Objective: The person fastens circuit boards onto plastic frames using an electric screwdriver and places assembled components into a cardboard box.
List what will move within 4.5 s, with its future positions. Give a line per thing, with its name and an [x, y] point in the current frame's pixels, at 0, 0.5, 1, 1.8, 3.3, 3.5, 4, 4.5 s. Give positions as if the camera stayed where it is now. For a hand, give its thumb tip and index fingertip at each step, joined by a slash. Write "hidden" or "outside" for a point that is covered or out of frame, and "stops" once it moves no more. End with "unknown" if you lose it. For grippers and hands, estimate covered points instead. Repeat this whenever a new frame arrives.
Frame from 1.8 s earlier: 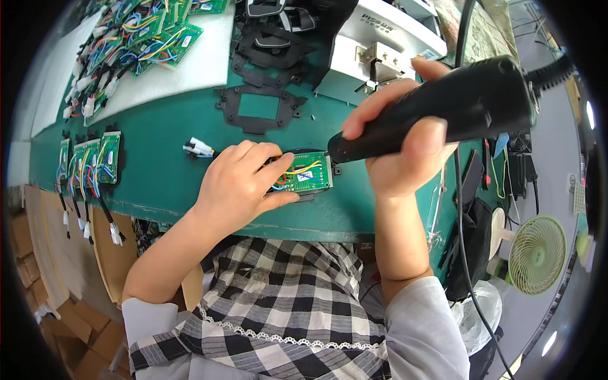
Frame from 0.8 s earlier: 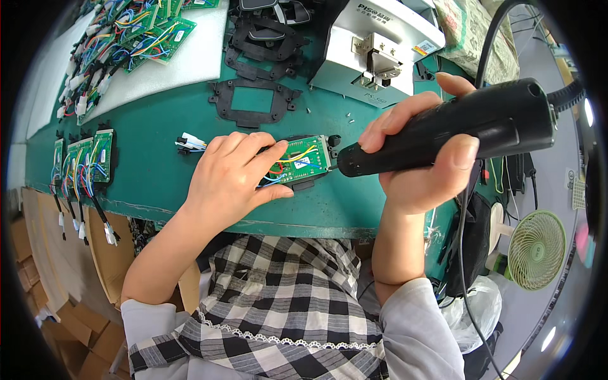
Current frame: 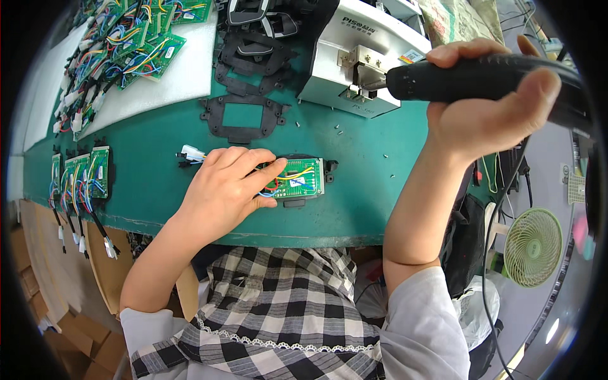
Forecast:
black electric screwdriver: [485, 81] [426, 84] [325, 51] [469, 52] [434, 125] [429, 121] [418, 126] [445, 137]
wired green circuit board on black frame: [293, 178] [295, 173] [292, 175] [292, 175] [138, 110] [59, 167] [54, 171] [54, 171]
black plastic frame: [248, 9] [248, 9] [248, 9] [248, 9] [248, 9] [248, 9] outside [288, 187]
left hand: [265, 207]/[280, 165] [269, 201]/[266, 170] [268, 197]/[266, 173] [270, 186]/[262, 174] [114, 152]/[108, 148] [51, 184]/[50, 186] outside [296, 181]/[294, 160]
right hand: [552, 88]/[511, 35] [494, 71]/[422, 14] [245, 93]/[270, 30] [509, 24]/[474, 4] [500, 113]/[451, 63] [484, 107]/[441, 71] [473, 115]/[427, 71] [504, 137]/[471, 80]

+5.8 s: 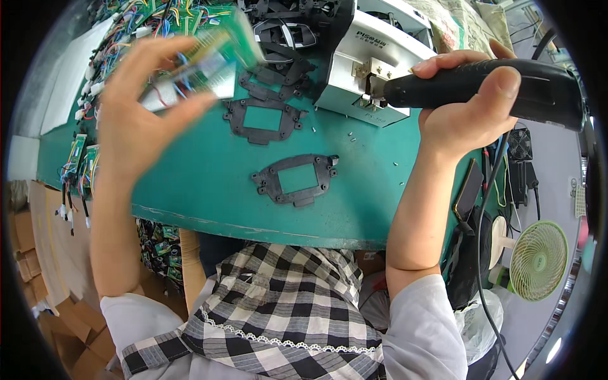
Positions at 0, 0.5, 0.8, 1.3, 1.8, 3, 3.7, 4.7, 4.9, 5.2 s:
black electric screwdriver: [480, 87] [434, 111] [423, 106] [407, 107] [480, 70] [432, 174] [456, 79] [464, 79] [483, 68] [465, 67]
black plastic frame: [296, 179] [300, 181] [300, 182] [299, 181] [303, 177] stops
wired green circuit board: [223, 49] [300, 176] [300, 177] [300, 177] [303, 174] [303, 169] stops
left hand: [202, 99]/[192, 46] [289, 201]/[289, 164] [290, 200]/[290, 164] [289, 203]/[289, 164] [287, 195]/[273, 157] [286, 193]/[272, 161] [289, 193]/[283, 165] [285, 193]/[281, 168] [281, 187]/[280, 167] [276, 177]/[277, 165]
right hand: [516, 75]/[490, 41] [456, 102]/[430, 63] [410, 94]/[407, 57] [389, 127]/[376, 67] [510, 47]/[483, 27] [398, 212]/[394, 112] [502, 65]/[459, 25] [509, 67]/[468, 23] [521, 51]/[489, 23] [497, 47]/[463, 19]

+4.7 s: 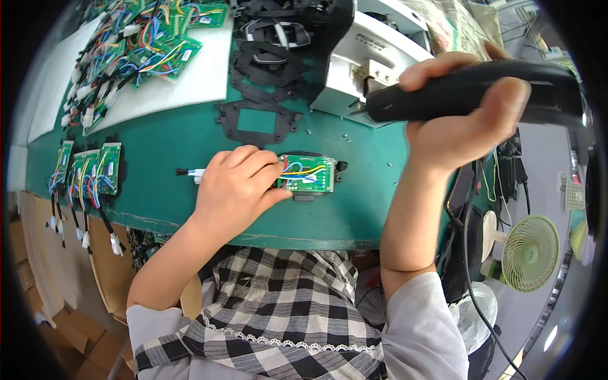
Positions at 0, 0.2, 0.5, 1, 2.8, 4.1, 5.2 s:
black electric screwdriver: [470, 92] [487, 81] [471, 79] [365, 113] [426, 141] [484, 95] [459, 153]
black plastic frame: [305, 178] [305, 177] [304, 178] [303, 187] [76, 169] hidden hidden
wired green circuit board: [305, 174] [303, 174] [304, 174] [300, 177] [77, 165] stops
black plastic frame: [267, 62] [267, 62] [267, 62] [267, 62] [267, 40] [290, 180] [291, 179]
wired green circuit board: [178, 56] [178, 56] [178, 56] [178, 56] [178, 56] [236, 108] [221, 124]
left hand: [282, 195]/[278, 171] [278, 190]/[277, 170] [272, 180]/[274, 167] [275, 174]/[275, 168] [268, 73]/[255, 60] [235, 141]/[226, 92] [328, 185]/[321, 169]
right hand: [518, 90]/[476, 36] [529, 72]/[495, 35] [507, 66]/[470, 30] [332, 145]/[332, 70] [483, 138]/[442, 88] [521, 89]/[495, 52] [522, 175]/[491, 104]

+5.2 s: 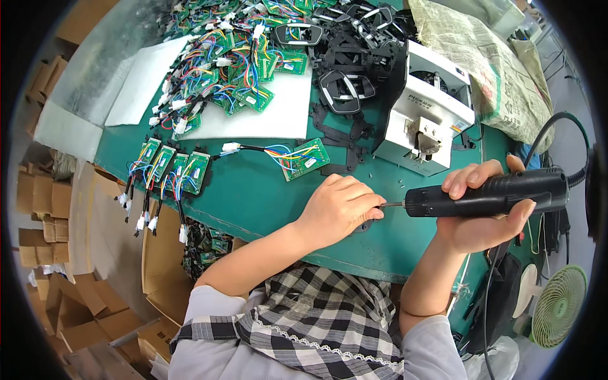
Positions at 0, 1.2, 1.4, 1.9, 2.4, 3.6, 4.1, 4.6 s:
black electric screwdriver: [485, 195] [472, 184] [477, 190] [481, 186] [480, 185] [441, 161] [506, 151] [486, 155]
wired green circuit board: [303, 159] [303, 159] [303, 159] [329, 185] [347, 196] [347, 208] [353, 207] [361, 198]
left hand: [382, 220]/[378, 206] [376, 223]/[370, 218] [340, 205]/[335, 162] [310, 201]/[310, 177] [324, 213]/[329, 190] [326, 223]/[342, 199] [329, 222]/[343, 181] [340, 214]/[337, 184]
right hand: [536, 210]/[512, 150] [525, 189]/[488, 138] [528, 191]/[496, 144] [528, 183]/[500, 146] [523, 180]/[497, 146] [421, 174]/[423, 128] [545, 152]/[525, 106] [509, 149]/[491, 107]

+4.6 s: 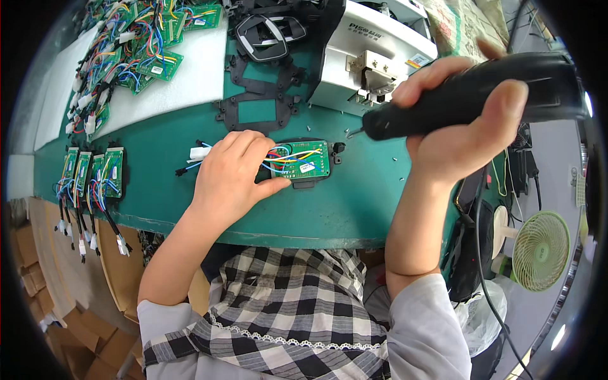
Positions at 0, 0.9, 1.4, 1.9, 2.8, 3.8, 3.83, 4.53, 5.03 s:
black electric screwdriver: [470, 97] [463, 115] [476, 65] [368, 54] [461, 75] [489, 96] [493, 92] [456, 108] [371, 124]
black plastic frame: [302, 164] [305, 168] [310, 174] [313, 173] [312, 170] [313, 170] [312, 170] [315, 168] [315, 178]
wired green circuit board: [300, 160] [304, 163] [309, 170] stops
left hand: [279, 182]/[269, 147] [281, 188]/[276, 155] [284, 189]/[283, 158] [288, 188]/[289, 162] [292, 190]/[287, 160] [287, 170]/[283, 159] [285, 170]/[282, 159] [287, 168]/[283, 157] [288, 166]/[282, 156]
right hand: [516, 93]/[468, 39] [506, 121]/[462, 59] [521, 51]/[481, 17] [321, 49]/[332, 16] [518, 62]/[458, 17] [546, 101]/[502, 40] [559, 104]/[517, 40] [525, 107]/[462, 40] [349, 154]/[353, 57]

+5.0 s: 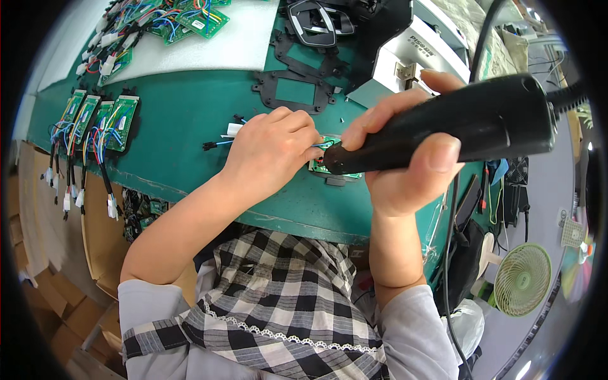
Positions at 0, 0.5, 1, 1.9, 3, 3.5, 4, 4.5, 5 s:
black electric screwdriver: [442, 126] [423, 128] [473, 148] [450, 147] [456, 148] [524, 130] [516, 128] [479, 115] [460, 90]
black plastic frame: [335, 171] [332, 177] [294, 110] [105, 122] stops
wired green circuit board: [333, 158] [322, 156] [284, 118] [100, 119] stops
black plastic frame: [312, 24] [312, 24] [312, 24] [322, 21] [319, 148] stops
wired green circuit board: [204, 21] [204, 21] [204, 21] [204, 21] [201, 22] [279, 39] [304, 126] [320, 146] [318, 147]
left hand: [313, 154]/[310, 143] [308, 151]/[306, 143] [271, 147]/[263, 92] [330, 27]/[319, 5] [168, 32]/[202, 3] [250, 77]/[248, 21] [278, 153]/[287, 104] [300, 169]/[308, 130] [299, 168]/[307, 130]
right hand: [450, 142]/[422, 66] [405, 170]/[387, 76] [532, 151]/[502, 100] [501, 141]/[467, 105] [503, 145]/[475, 109] [567, 145]/[541, 97] [556, 139]/[530, 88] [503, 107]/[471, 71] [438, 82]/[433, 54]

